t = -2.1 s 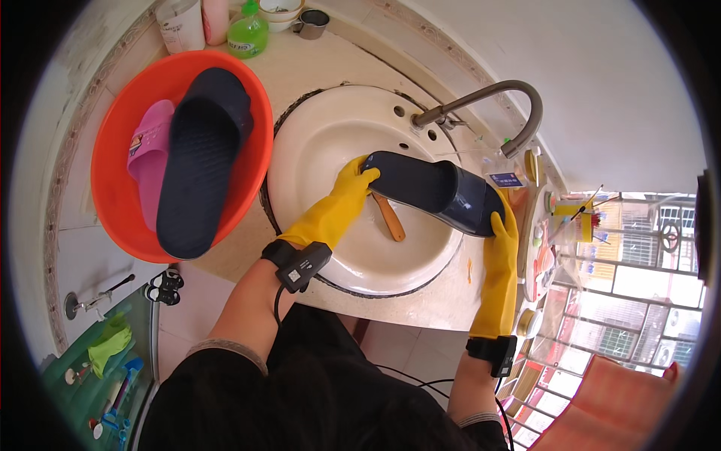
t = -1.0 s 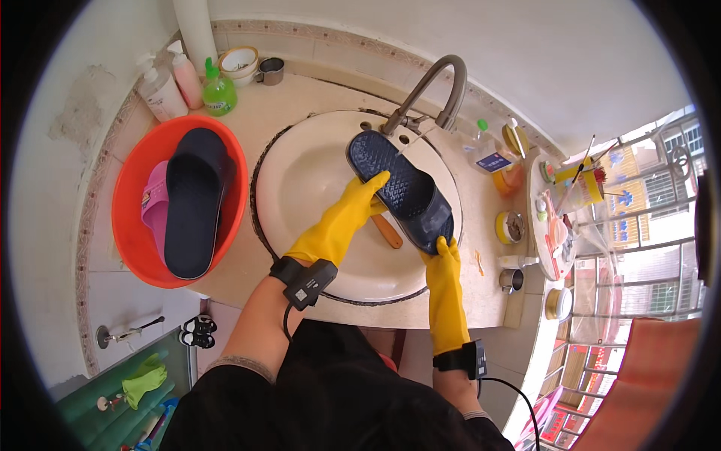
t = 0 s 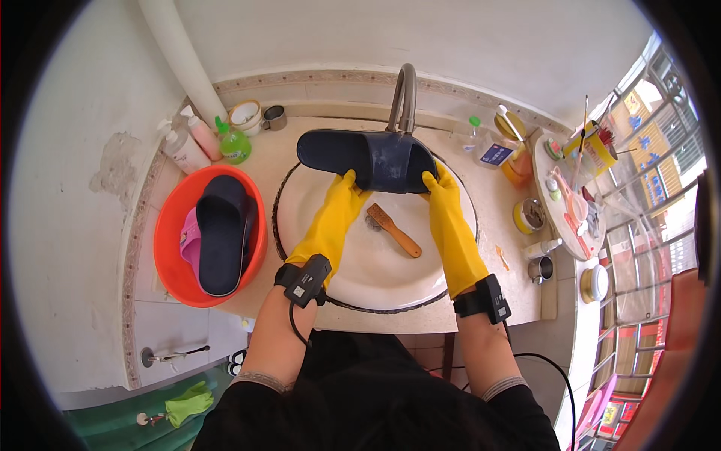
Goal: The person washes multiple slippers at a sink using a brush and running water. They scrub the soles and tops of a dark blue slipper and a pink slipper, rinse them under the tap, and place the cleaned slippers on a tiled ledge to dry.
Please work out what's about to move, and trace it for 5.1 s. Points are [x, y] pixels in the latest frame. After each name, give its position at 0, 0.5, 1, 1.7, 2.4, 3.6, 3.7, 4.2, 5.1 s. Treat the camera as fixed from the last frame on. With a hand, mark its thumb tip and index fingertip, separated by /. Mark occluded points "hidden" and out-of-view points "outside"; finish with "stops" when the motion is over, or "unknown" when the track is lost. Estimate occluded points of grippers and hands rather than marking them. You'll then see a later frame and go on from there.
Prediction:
dark blue slipper: [368, 159] [344, 154] [341, 182] [386, 183] [394, 196] [394, 187] [396, 186] [405, 184] [391, 210]
left hand: [349, 169]/[352, 164] [342, 169]/[334, 157] [339, 187]/[333, 184] [378, 196]/[378, 188] [374, 198]/[372, 182] [336, 202]/[328, 202] [338, 204]/[331, 204] [354, 171]/[349, 160] [394, 171]/[396, 151]
right hand: [423, 172]/[425, 158] [393, 187]/[389, 182] [399, 204]/[394, 201] [436, 212]/[436, 202] [438, 184]/[439, 168] [428, 156]/[430, 150] [432, 157]/[433, 152] [458, 211]/[457, 208] [405, 173]/[405, 157]

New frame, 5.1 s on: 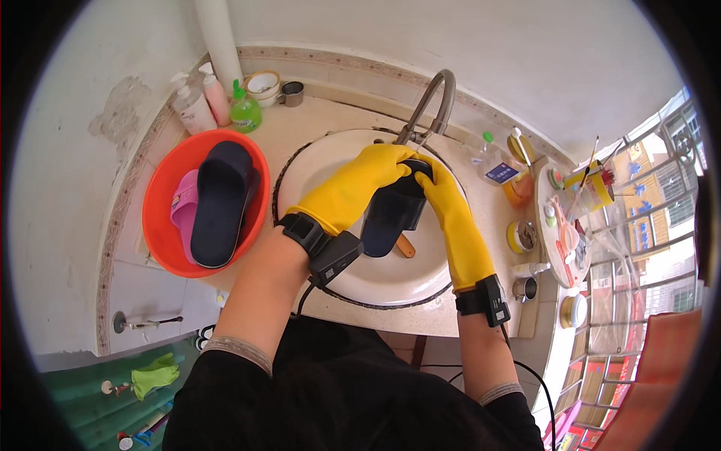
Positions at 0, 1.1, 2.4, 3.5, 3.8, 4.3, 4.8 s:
dark blue slipper: [395, 207] [394, 181] [400, 186] [423, 217] [419, 213] [450, 220] [498, 324]
left hand: [406, 170]/[411, 151] [343, 190]/[351, 199] [340, 194]/[343, 194] [382, 229]/[378, 234] [376, 234]/[379, 247] [360, 210]/[367, 219] [416, 224]/[427, 229]
right hand: [417, 174]/[418, 158] [434, 153]/[433, 145] [455, 163]/[449, 147] [488, 217]/[479, 208] [429, 230]/[425, 221] [450, 235]/[431, 216] [499, 341]/[489, 307]

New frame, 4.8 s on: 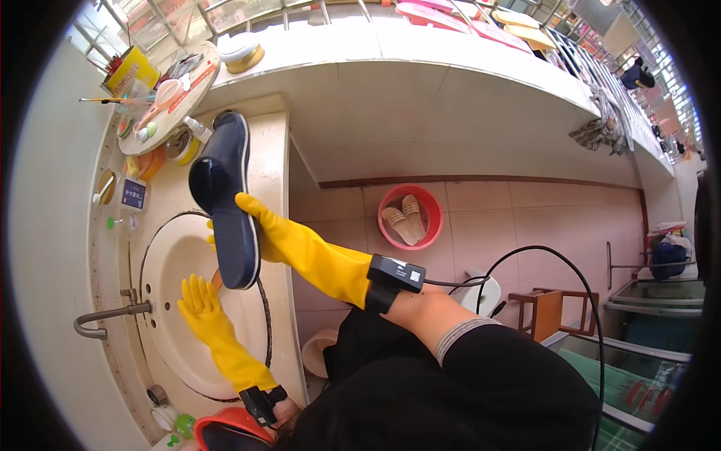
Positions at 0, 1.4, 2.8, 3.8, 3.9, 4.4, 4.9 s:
dark blue slipper: [228, 198] [568, 90] [570, 58] [579, 61] stops
left hand: [183, 302]/[187, 281] [371, 190]/[373, 173] [464, 126]/[448, 122] [484, 112]/[468, 109] [488, 106]/[471, 104] [521, 71]/[503, 68] [562, 52]/[552, 51]
right hand: [241, 194]/[217, 211] [536, 89]/[501, 94] [577, 78]/[560, 58] [583, 80]/[570, 56] stops

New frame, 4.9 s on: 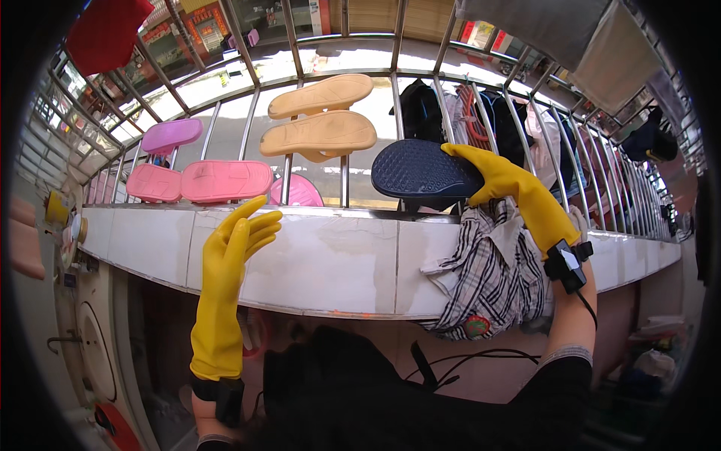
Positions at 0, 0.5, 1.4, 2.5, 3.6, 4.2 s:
dark blue slipper: [428, 173] [380, 176] [329, 179] [334, 179] [181, 346] hidden
left hand: [242, 217]/[260, 200] [287, 169]/[301, 169] [282, 162]/[292, 160] [263, 162]/[273, 159] [133, 400]/[132, 382] [133, 444]/[131, 433]
right hand: [475, 203]/[447, 148] [447, 202]/[407, 146] [389, 207]/[372, 160] [405, 180]/[395, 148] [161, 333]/[150, 322] [104, 380]/[101, 376]

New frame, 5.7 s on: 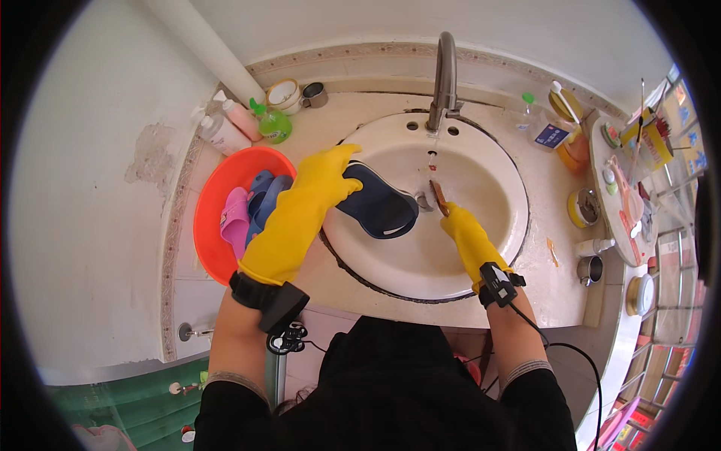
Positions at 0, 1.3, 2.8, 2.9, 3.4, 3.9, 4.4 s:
dark blue slipper: [375, 203] [427, 184] [426, 183] [425, 184] [418, 185] [423, 183] [423, 181]
wooden scrub brush: [440, 201] [430, 167] [439, 195] [429, 186] [431, 176] [428, 205] [455, 175]
left hand: [354, 186]/[356, 150] [431, 130]/[438, 129] [431, 132]/[438, 133] [430, 132]/[437, 134] [416, 132]/[425, 133] [436, 146]/[433, 139] [424, 162]/[428, 142]
right hand: [447, 218]/[445, 205] [414, 189]/[416, 179] [421, 203]/[428, 193] [419, 202]/[426, 189] [412, 201]/[424, 185] [416, 218]/[420, 210] [451, 206]/[462, 183]

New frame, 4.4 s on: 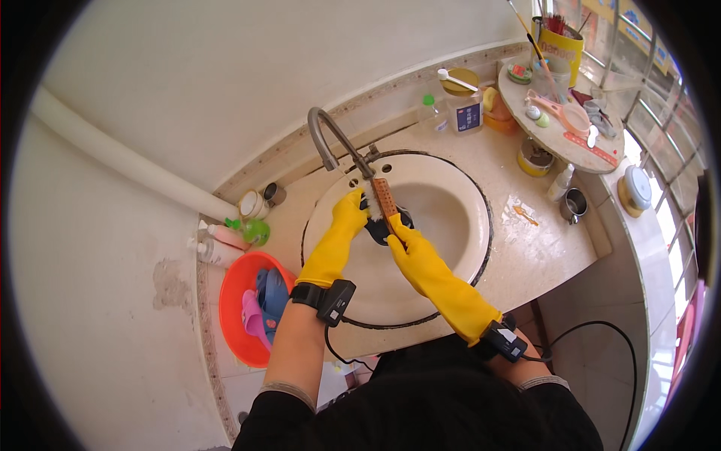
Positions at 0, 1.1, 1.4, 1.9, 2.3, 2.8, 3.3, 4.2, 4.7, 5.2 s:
dark blue slipper: [384, 222] [380, 220] [387, 212] [397, 210] [399, 207] [387, 206] [388, 205] [388, 214] [383, 216] [382, 219]
wooden scrub brush: [388, 207] [402, 219] [385, 208] [384, 211] [392, 209] [416, 219] [402, 214] [395, 222] [390, 218] [371, 216]
left hand: [372, 208]/[368, 190] [367, 207]/[365, 189] [366, 176]/[371, 175] [354, 174]/[357, 183] [367, 174]/[362, 183] [372, 180]/[351, 185] [369, 178]/[340, 182] [360, 172]/[367, 173] [353, 180]/[361, 184] [347, 182]/[358, 188]
right hand: [397, 233]/[400, 210] [395, 239]/[396, 227] [386, 235]/[386, 220] [385, 243]/[387, 224] [395, 242]/[400, 225] [399, 239]/[404, 227] [402, 239]/[408, 225] [396, 248]/[398, 235] [380, 236]/[384, 224] [372, 238]/[374, 225]

